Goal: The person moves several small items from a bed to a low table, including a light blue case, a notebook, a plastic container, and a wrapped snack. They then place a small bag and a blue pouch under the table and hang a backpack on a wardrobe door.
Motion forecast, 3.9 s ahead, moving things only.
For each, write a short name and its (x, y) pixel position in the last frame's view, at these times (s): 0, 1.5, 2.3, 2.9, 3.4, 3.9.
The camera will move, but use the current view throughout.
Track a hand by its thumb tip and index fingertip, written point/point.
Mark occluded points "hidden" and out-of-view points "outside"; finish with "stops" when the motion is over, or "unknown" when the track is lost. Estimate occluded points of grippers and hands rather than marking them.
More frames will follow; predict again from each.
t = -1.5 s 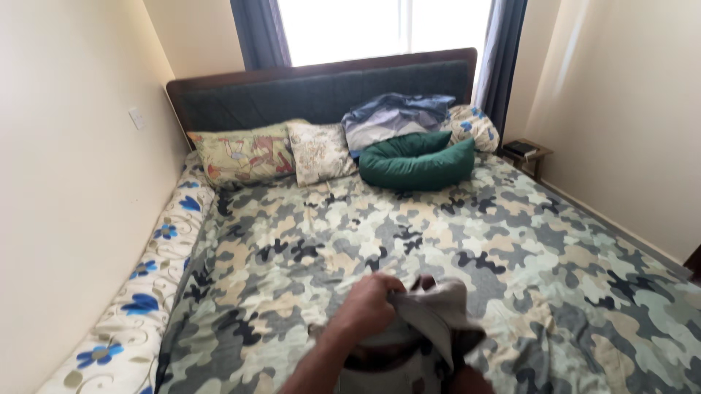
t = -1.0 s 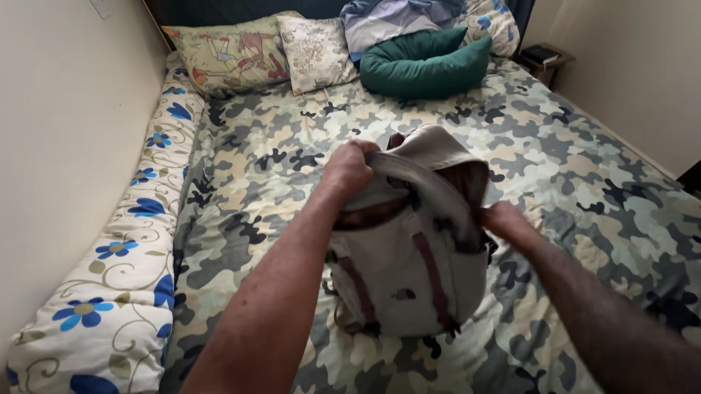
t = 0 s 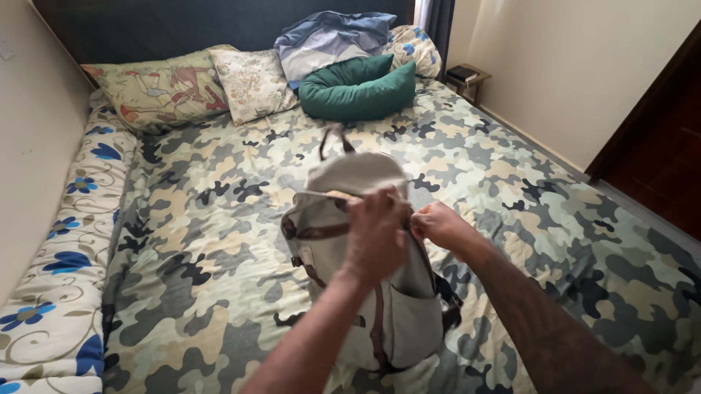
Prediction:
grey backpack with maroon straps: (370, 268) (402, 293) (413, 293) (407, 295) (407, 296) (401, 299)
left hand: (390, 225)/(403, 204) (407, 196)/(400, 201) (356, 211)/(350, 220) (337, 231)/(332, 242) (330, 244)/(327, 252) (374, 208)/(366, 219)
right hand: (412, 221)/(415, 236) (412, 199)/(414, 200) (399, 200)/(396, 197) (403, 212)/(394, 209) (388, 219)/(392, 216) (381, 217)/(383, 210)

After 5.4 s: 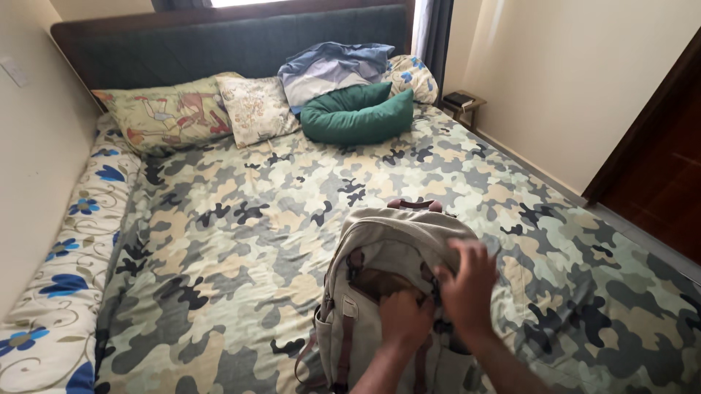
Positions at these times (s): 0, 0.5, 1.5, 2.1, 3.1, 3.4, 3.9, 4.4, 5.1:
grey backpack with maroon straps: (392, 301) (394, 310) (414, 321) (403, 349) outside outside hidden hidden hidden
left hand: (432, 300)/(425, 304) (427, 307)/(423, 313) (349, 298)/(348, 300) (392, 230)/(379, 229) outside outside unknown
right hand: (433, 269)/(444, 243) (436, 288)/(442, 278) (463, 305)/(468, 299) (454, 359)/(456, 333) outside unknown

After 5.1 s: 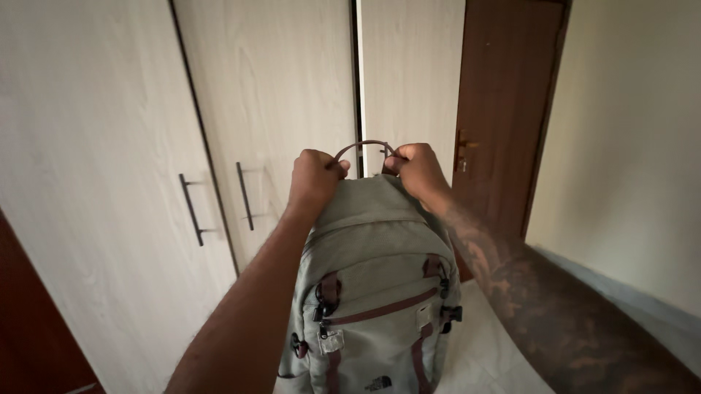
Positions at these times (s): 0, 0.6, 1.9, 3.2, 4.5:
grey backpack with maroon straps: (375, 290) (370, 227) (399, 213) (418, 223) (689, 334)
left hand: (348, 163)/(338, 176) (356, 151)/(347, 160) (361, 152)/(352, 161) (381, 193)/(361, 175) (543, 298)/(489, 263)
right hand: (387, 160)/(385, 168) (381, 151)/(381, 159) (379, 150)/(380, 156) (388, 197)/(394, 169) (549, 300)/(545, 235)

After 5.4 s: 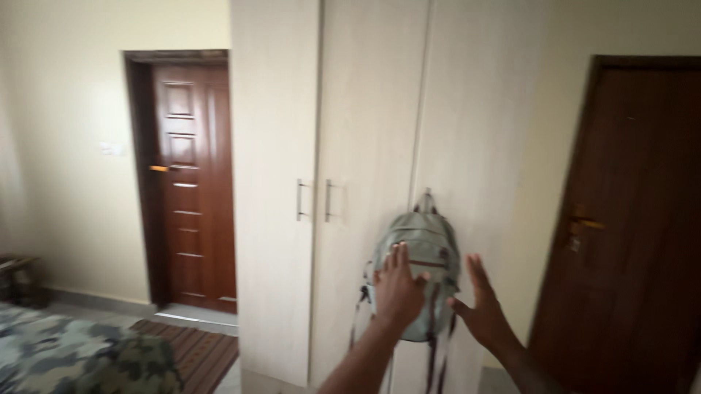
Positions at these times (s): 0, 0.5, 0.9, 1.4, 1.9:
left hand: (427, 273)/(401, 242) (418, 272)/(387, 232) (409, 272)/(394, 240) (413, 269)/(403, 257) (418, 261)/(416, 272)
right hand: (446, 297)/(471, 256) (444, 291)/(475, 247) (444, 291)/(470, 252) (456, 293)/(471, 269) (469, 279)/(468, 289)

